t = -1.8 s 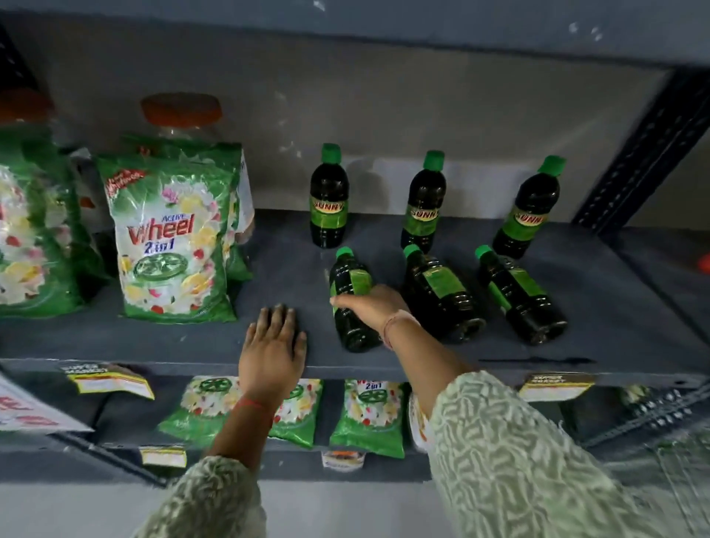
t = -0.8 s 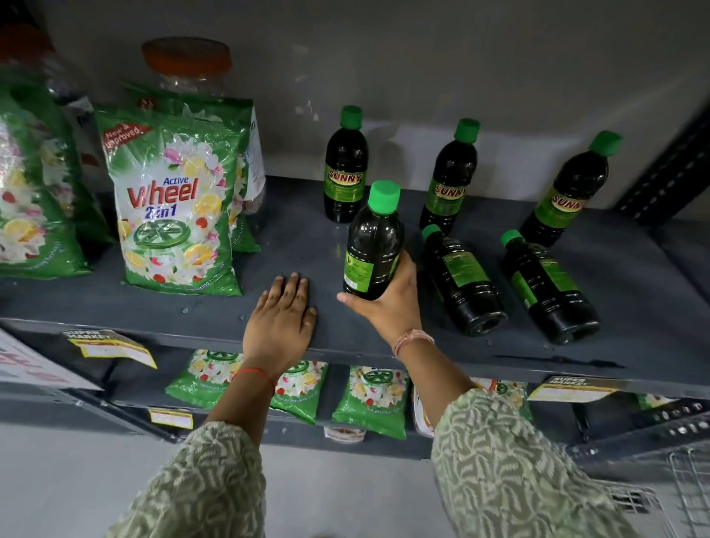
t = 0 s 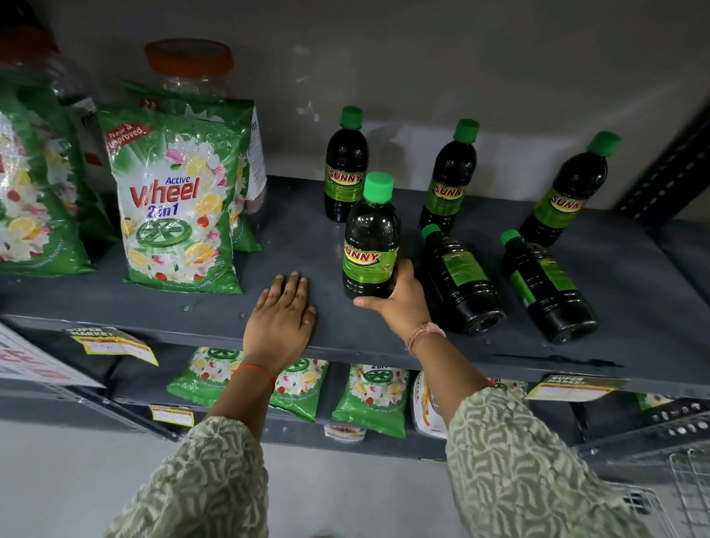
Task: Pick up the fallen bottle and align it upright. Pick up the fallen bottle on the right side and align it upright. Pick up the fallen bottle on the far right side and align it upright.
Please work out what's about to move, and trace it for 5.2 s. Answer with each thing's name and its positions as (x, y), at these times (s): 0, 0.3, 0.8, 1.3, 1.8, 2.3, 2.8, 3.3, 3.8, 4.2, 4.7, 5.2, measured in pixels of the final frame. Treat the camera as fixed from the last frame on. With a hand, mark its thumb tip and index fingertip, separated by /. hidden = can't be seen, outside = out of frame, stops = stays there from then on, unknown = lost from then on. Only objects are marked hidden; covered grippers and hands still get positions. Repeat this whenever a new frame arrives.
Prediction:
dark Sunny bottle with green cap: (372, 241) (373, 242) (376, 274) (375, 279) stops
dark Sunny bottle with green cap: (461, 281) (461, 281) (461, 281) (461, 281) (458, 259) (462, 257) (455, 255) (451, 254) (449, 253) (451, 287) (454, 295) (454, 295)
dark Sunny bottle with green cap: (547, 287) (547, 287) (547, 287) (547, 287) (547, 287) (547, 287) (547, 287) (547, 287) (547, 287) (547, 287) (547, 287) (531, 269)
left hand: (312, 307)/(301, 274) (312, 307)/(302, 273) (311, 301)/(302, 273) (311, 302)/(303, 274) (324, 310)/(318, 280) (323, 312)/(318, 281) (323, 311)/(317, 280) (320, 308)/(317, 278) (322, 307)/(317, 277) (323, 307)/(317, 277) (325, 310)/(318, 282) (328, 312)/(325, 285)
right hand: (354, 301)/(383, 267) (351, 305)/(384, 258) (364, 334)/(387, 301) (353, 346)/(386, 302) (433, 281)/(483, 259) (421, 295)/(481, 262) (411, 302)/(465, 269) (420, 311)/(458, 268) (420, 309)/(458, 275) (430, 345)/(457, 306) (463, 346)/(510, 299) (507, 284)/(563, 270)

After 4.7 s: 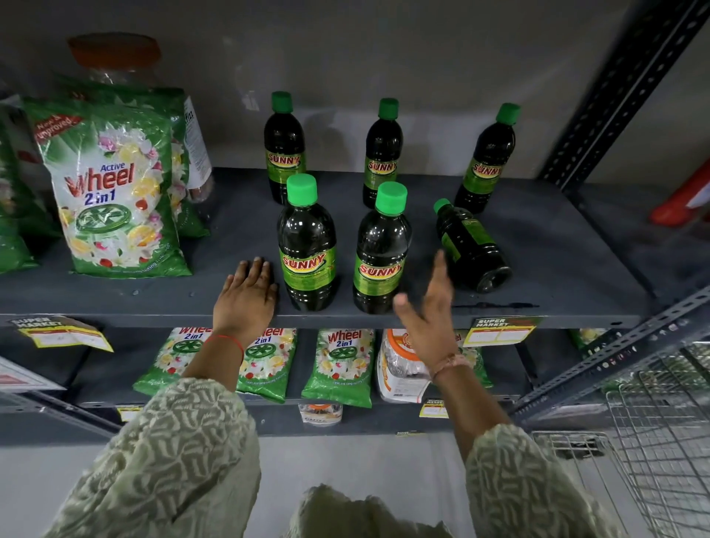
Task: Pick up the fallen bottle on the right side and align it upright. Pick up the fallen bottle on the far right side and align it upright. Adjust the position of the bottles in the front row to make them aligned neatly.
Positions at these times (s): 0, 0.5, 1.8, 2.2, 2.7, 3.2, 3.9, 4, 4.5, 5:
dark Sunny bottle with green cap: (382, 252) (382, 252) (382, 252) (382, 252) (382, 252) (382, 252) (377, 248) (384, 247) (418, 245) (421, 245)
dark Sunny bottle with green cap: (472, 246) (456, 229) (452, 220) (451, 221) (458, 250) (457, 249) (467, 250) (489, 250) (548, 250) (552, 250)
left hand: (273, 282)/(266, 258) (275, 284)/(272, 261) (274, 286)/(270, 261) (275, 286)/(271, 261) (276, 285)/(272, 260) (275, 285)/(271, 260) (396, 304)/(366, 274) (401, 302)/(372, 274) (435, 298)/(404, 269) (342, 303)/(276, 284)
right hand: (387, 292)/(431, 252) (437, 244)/(483, 227) (423, 265)/(462, 233) (428, 274)/(456, 237) (435, 299)/(456, 266) (434, 303)/(454, 271) (446, 305)/(467, 274) (466, 303)/(487, 275) (518, 302)/(537, 272) (418, 316)/(451, 265)

